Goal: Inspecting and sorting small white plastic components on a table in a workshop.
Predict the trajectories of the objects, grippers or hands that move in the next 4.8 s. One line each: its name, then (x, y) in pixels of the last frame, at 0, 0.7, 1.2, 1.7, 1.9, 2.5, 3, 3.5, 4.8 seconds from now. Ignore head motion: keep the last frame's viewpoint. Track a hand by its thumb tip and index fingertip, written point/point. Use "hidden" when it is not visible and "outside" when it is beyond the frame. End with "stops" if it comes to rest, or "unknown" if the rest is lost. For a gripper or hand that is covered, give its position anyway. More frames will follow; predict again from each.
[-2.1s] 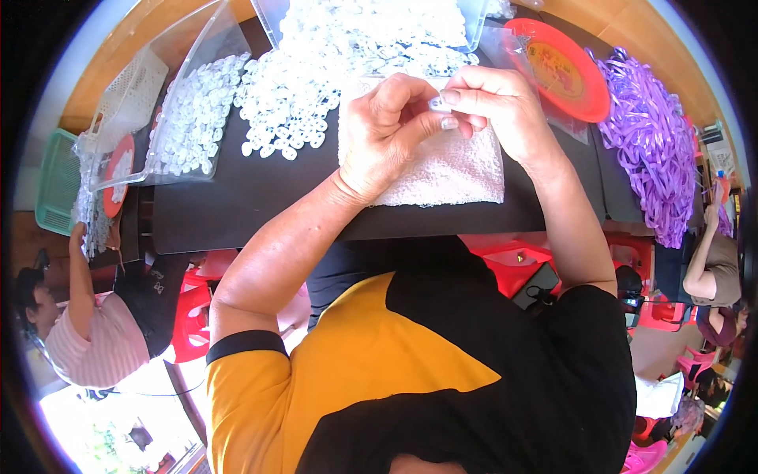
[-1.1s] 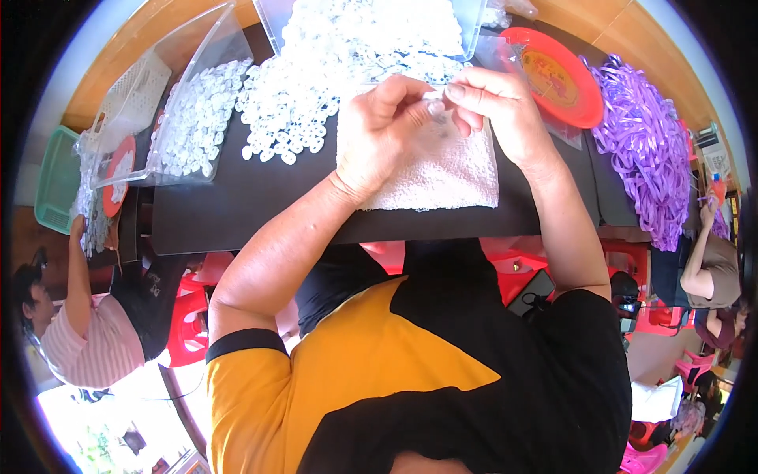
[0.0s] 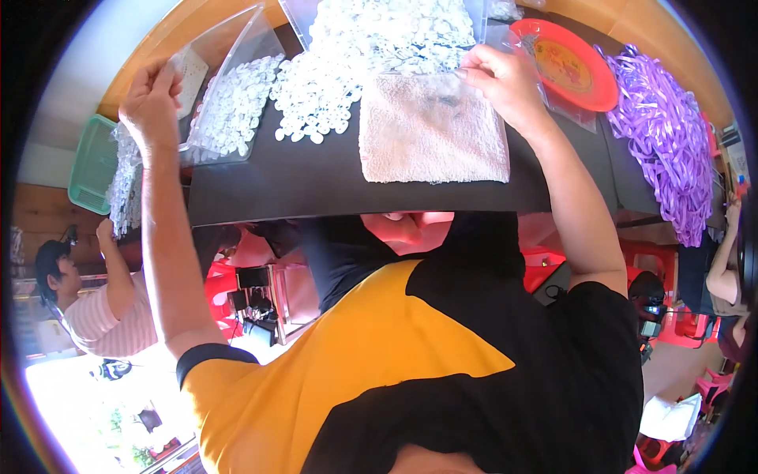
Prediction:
left hand: (173, 65)/(175, 62) (448, 102)/(446, 97) (430, 95)/(429, 87) (435, 102)/(432, 89) (424, 95)/(423, 78) (422, 82)/(424, 82) (402, 81)/(407, 85) (399, 79)/(403, 87) (424, 91)/(432, 98)
right hand: (461, 73)/(466, 70) (468, 51)/(468, 48) (460, 56)/(470, 52) (453, 91)/(452, 87) (440, 84)/(442, 87) (431, 72)/(426, 80) (404, 73)/(395, 69) (397, 85)/(391, 78) (444, 96)/(437, 88)

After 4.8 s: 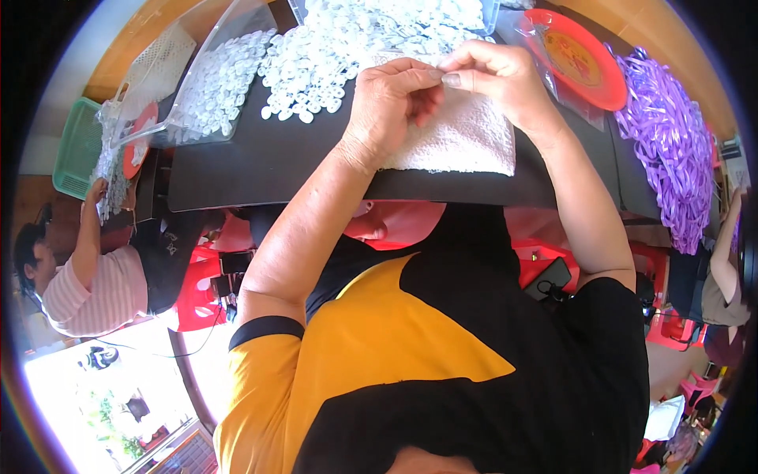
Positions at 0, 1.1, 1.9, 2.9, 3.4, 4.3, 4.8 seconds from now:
left hand: (432, 71)/(439, 80) (410, 54)/(408, 46) (422, 82)/(415, 74) (424, 71)/(423, 65) (427, 66)/(423, 59) (415, 53)/(422, 60) (417, 53)/(424, 61)
right hand: (452, 79)/(446, 69) (463, 71)/(464, 67) (462, 69)/(463, 66) (456, 69)/(459, 67) (447, 52)/(439, 57) (433, 51)/(431, 50) (434, 50)/(434, 50)

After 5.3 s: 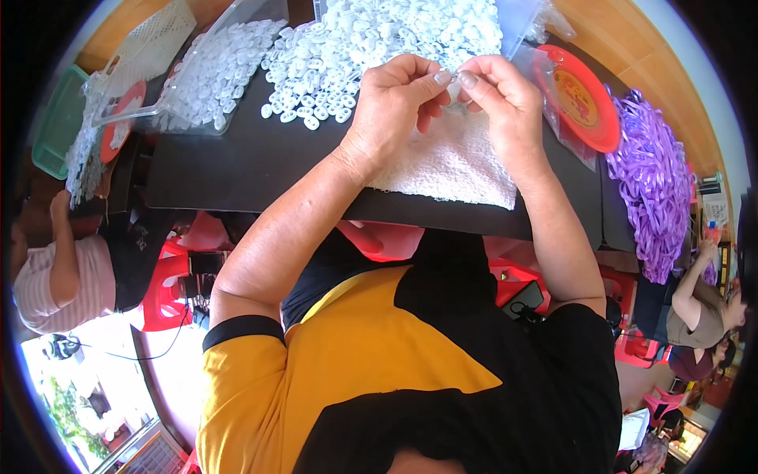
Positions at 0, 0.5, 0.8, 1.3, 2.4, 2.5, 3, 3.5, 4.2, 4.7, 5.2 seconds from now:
small white plastic component: hidden hidden hidden hidden (384, 55) (387, 57) (502, 108) (496, 103) (487, 97) hidden hidden
small metal wire ring: (455, 77) (454, 79) (450, 82) (449, 78) hidden hidden (452, 101) (452, 102) (451, 95) (446, 79) (450, 81)
left hand: (444, 75)/(446, 84) (447, 81)/(445, 86) (444, 84)/(443, 86) (443, 80)/(440, 88) (466, 131)/(462, 125) (468, 132)/(465, 127) (451, 101)/(449, 108) (451, 102)/(447, 108) (451, 100)/(446, 107) (441, 80)/(440, 87) (444, 80)/(444, 87)
right hand: (464, 78)/(461, 77) (464, 83)/(464, 76) (463, 84)/(461, 78) (463, 80)/(463, 74) (394, 48)/(383, 43) (395, 52)/(389, 51) (511, 103)/(502, 98) (495, 119)/(495, 112) (488, 98)/(490, 96) (467, 72)/(463, 79) (455, 78)/(454, 86)

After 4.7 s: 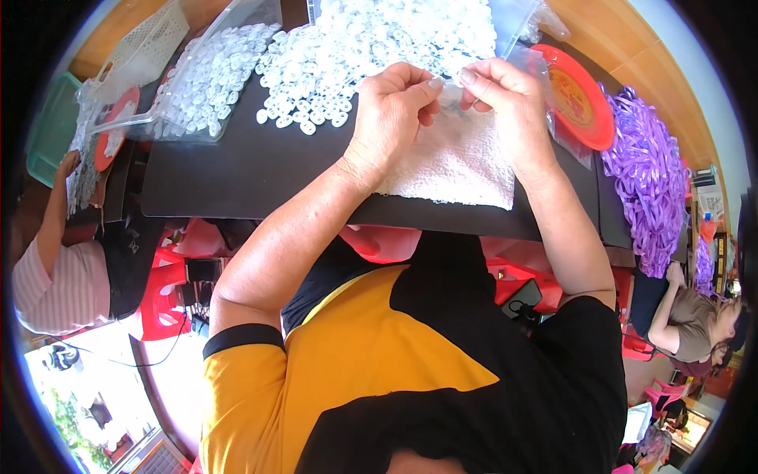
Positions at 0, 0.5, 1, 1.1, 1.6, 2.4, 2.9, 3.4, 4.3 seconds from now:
small white plastic component: hidden hidden hidden hidden (530, 125) (528, 133) (512, 134) (488, 144) (476, 159)
left hand: (438, 83)/(438, 89) (441, 82)/(441, 89) (442, 87)/(439, 97) (446, 84)/(443, 96) (456, 111)/(452, 114) (469, 144)/(468, 143) (472, 142)/(479, 128) (474, 149)/(481, 136) (470, 171)/(470, 148)
right hand: (464, 75)/(461, 81) (452, 81)/(451, 88) (452, 81)/(451, 96) (457, 80)/(453, 94) (531, 123)/(542, 126) (537, 136)/(540, 136) (517, 134)/(519, 144) (499, 141)/(500, 158) (488, 149)/(486, 158)

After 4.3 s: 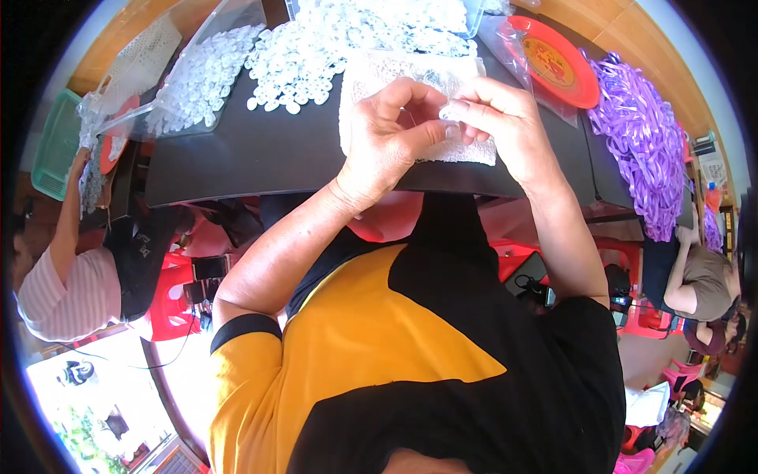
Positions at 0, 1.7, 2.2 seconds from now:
left hand: (444, 127)/(440, 106) (432, 83)/(426, 85) (416, 102)/(426, 110)
right hand: (456, 103)/(458, 114) (462, 82)/(463, 74) (435, 108)/(432, 101)

